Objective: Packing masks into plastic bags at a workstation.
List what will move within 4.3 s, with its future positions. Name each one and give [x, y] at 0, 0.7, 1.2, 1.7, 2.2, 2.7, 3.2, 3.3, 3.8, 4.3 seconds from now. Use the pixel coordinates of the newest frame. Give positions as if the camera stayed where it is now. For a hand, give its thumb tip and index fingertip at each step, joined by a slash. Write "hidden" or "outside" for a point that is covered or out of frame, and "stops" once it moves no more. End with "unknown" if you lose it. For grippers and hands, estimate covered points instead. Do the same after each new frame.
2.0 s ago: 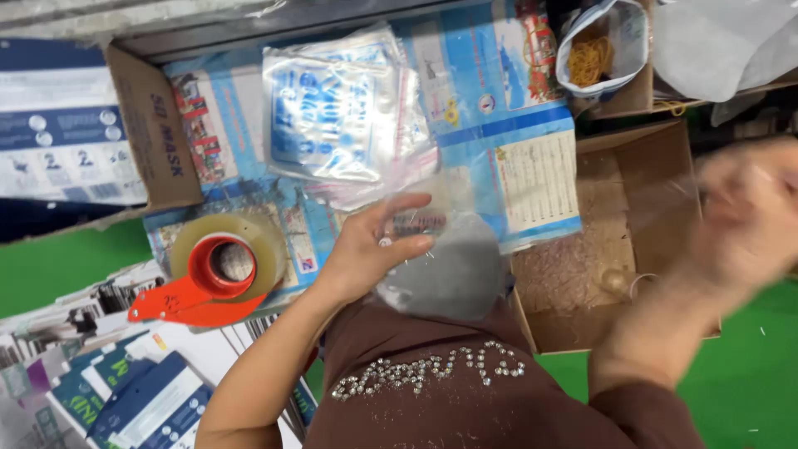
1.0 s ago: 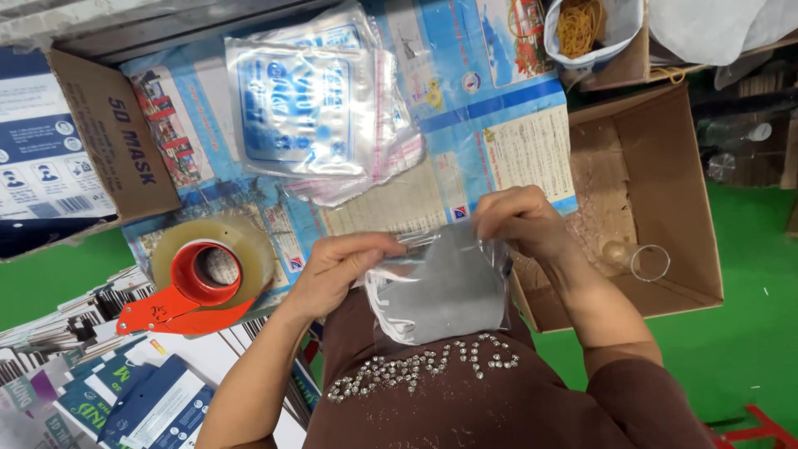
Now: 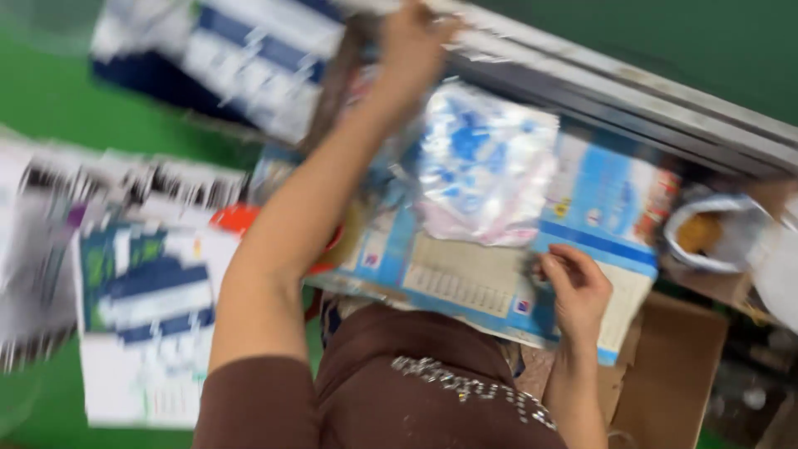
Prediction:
clear bag of grey masks: [468, 40] hidden hidden hidden outside outside hidden hidden hidden hidden
blue and white mask pouch: [156, 318] [170, 350] [212, 232] [271, 69] [258, 71] stops
stack of grey masks: hidden hidden outside outside outside [668, 74] [488, 314] [471, 307] [504, 344] [501, 325]
left hand: [456, 22]/[440, 22] [176, 363]/[107, 378] unknown
right hand: [548, 261]/[552, 248] [508, 284]/[512, 278] [507, 276]/[511, 267] [524, 281]/[532, 263] [685, 4]/outside [721, 124]/[748, 73] [490, 353]/[529, 282] [478, 331]/[512, 283] [499, 343]/[510, 304] [517, 338]/[544, 285]

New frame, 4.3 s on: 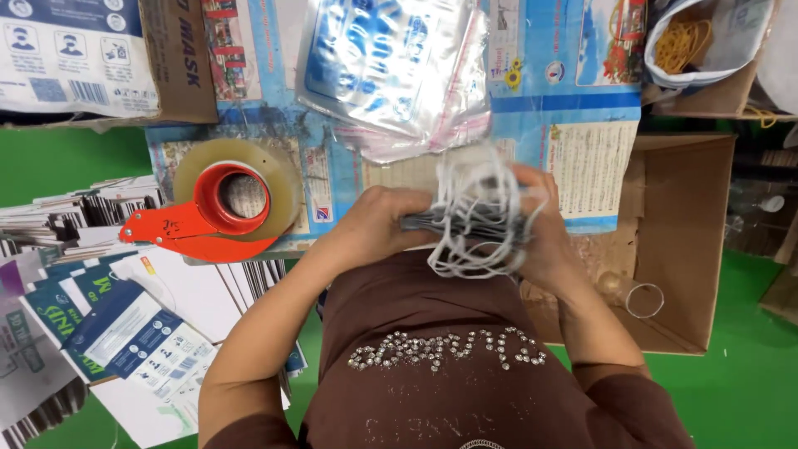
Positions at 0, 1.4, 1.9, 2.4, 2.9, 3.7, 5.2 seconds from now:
stack of grey masks: [474, 222] [463, 249] [457, 247] [495, 96] [500, 161] [472, 231] [479, 261]
clear plastic bag: hidden [384, 67] [384, 67] [378, 62] [391, 117] [462, 241] [478, 258]
left hand: [436, 246]/[447, 213] [451, 250]/[466, 222] [445, 212]/[459, 197] [417, 78]/[414, 74] [449, 201]/[447, 177] [470, 248]/[474, 195] [461, 223]/[451, 137]
right hand: [485, 233]/[497, 165] [452, 248]/[460, 191] [468, 219]/[456, 174] [468, 127]/[477, 103] [467, 186]/[466, 174] [469, 238]/[455, 206] [468, 161]/[469, 127]

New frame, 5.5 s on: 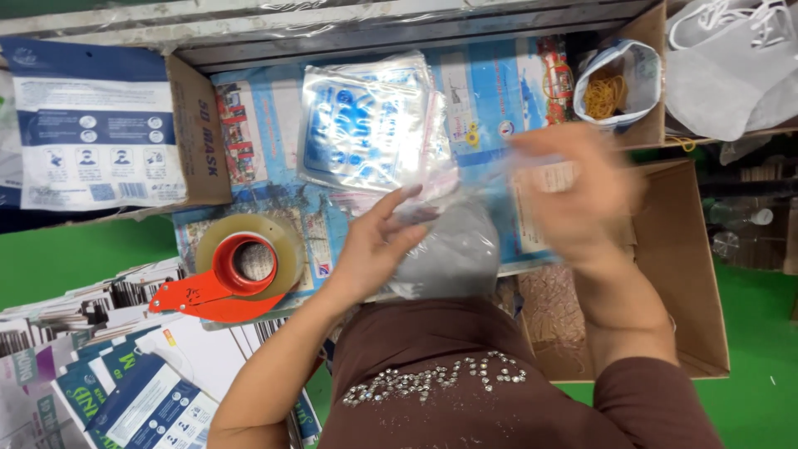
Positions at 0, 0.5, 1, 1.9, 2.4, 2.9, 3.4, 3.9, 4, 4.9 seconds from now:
stack of grey masks: [449, 252] [483, 264] [476, 285] [370, 133] outside stops
clear plastic bag: [446, 247] [474, 259] [474, 281] [366, 129] outside stops
stack of grey masks: hidden hidden hidden hidden outside [396, 95] [417, 247] [439, 248] [432, 257] [436, 284]
left hand: [425, 235]/[420, 189] [435, 227]/[458, 216] [420, 239]/[442, 219] [294, 146]/[274, 139] [259, 133]/[254, 113] [365, 158]/[341, 117] [416, 261]/[391, 200] [408, 269]/[412, 225] [411, 269]/[411, 220] [430, 282]/[434, 249]
right hand: [536, 163]/[540, 155] [623, 259]/[623, 260] [513, 238]/[506, 225] [541, 100]/[548, 75] outside [459, 120]/[459, 87] [418, 258]/[423, 216] [446, 263]/[451, 220] [440, 265]/[442, 218] [440, 264]/[439, 227]

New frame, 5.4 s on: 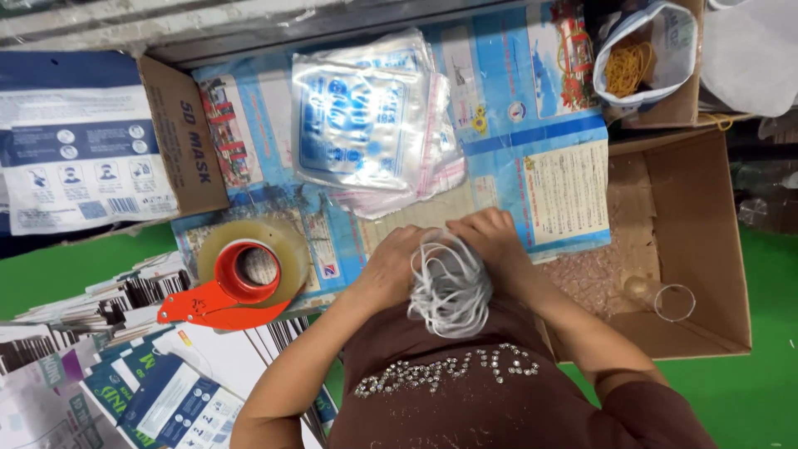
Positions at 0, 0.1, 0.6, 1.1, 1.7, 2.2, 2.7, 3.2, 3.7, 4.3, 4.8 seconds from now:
stack of grey masks: [451, 282] [453, 291] [473, 137] [485, 195] [460, 275] [465, 277] [456, 304] [475, 273] [510, 268] [497, 320] [448, 230]
clear plastic bag: [362, 125] [362, 125] [360, 125] [365, 157] [453, 265] [465, 264] [455, 287] [470, 260] [501, 253] [491, 316] [444, 228]
left hand: [448, 280]/[457, 252] [443, 277]/[455, 252] [414, 148]/[401, 128] [424, 221]/[422, 210] [476, 298]/[477, 267] [460, 258]/[448, 240] [459, 259]/[452, 196] [451, 250]/[446, 192] [464, 231]/[482, 208] [407, 272]/[417, 279] [377, 216]/[369, 206]
right hand: [454, 269]/[448, 225] [457, 257]/[453, 216] [453, 163]/[460, 136] [468, 216]/[467, 185] [455, 280]/[444, 256] [490, 248]/[489, 241] [463, 217]/[466, 193] [646, 179]/[648, 177] [620, 254]/[629, 232] [548, 260]/[537, 262] [592, 175]/[601, 155]

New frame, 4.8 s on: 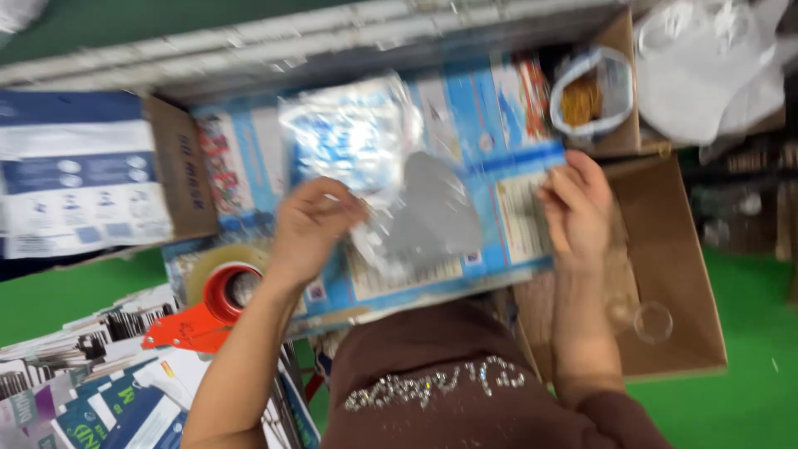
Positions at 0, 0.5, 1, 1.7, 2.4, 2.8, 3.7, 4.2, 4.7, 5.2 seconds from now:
stack of grey masks: [424, 218] outside stops
clear plastic bag: [420, 218] outside stops
stack of grey masks: hidden outside outside outside [385, 199] [390, 261] [406, 278] [424, 289] [463, 134] [437, 151]
left hand: [357, 212]/[350, 202] [439, 216]/[443, 201] [465, 245]/[466, 241] [458, 235]/[460, 230] [398, 223]/[389, 194] [389, 275]/[362, 212] [401, 287]/[401, 248] [414, 295]/[429, 260] [369, 167]/[359, 149] [356, 152]/[350, 142]
right hand: [557, 173]/[564, 155] [484, 131]/[485, 114] outside outside [426, 234]/[417, 180] [413, 246]/[401, 226] [422, 267]/[415, 235] [428, 280]/[418, 234] [437, 173]/[434, 172] [425, 178]/[438, 152]

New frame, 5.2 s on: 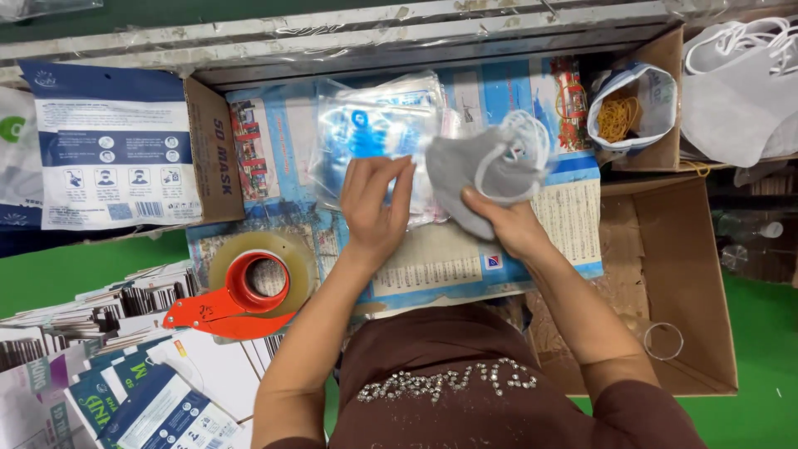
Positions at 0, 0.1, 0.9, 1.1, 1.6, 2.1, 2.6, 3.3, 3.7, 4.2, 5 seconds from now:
stack of grey masks: [484, 172] [484, 198] [472, 277] [465, 277] [462, 260] [465, 300] [457, 283] [479, 323] [472, 326] [424, 187] outside
clear plastic bag: [372, 143] [373, 152] [460, 283] [460, 285] [461, 253] [461, 294] [456, 275] [479, 319] [472, 326] [419, 188] outside
left hand: [409, 169]/[405, 159] [423, 197]/[420, 187] [462, 320]/[469, 252] [459, 301]/[453, 261] [451, 263]/[449, 253] [457, 277]/[456, 211] [441, 262]/[448, 224] [448, 272]/[468, 256] [402, 287]/[418, 293] [360, 194]/[352, 183] [467, 238]/[470, 234]
right hand: [465, 197]/[478, 171] [471, 213]/[470, 190] [480, 309]/[446, 278] [470, 308]/[452, 270] [507, 278]/[509, 278] [468, 225]/[466, 203] [786, 283]/[770, 309] [528, 279]/[523, 268] [545, 295]/[532, 289] [574, 192]/[582, 168] outside

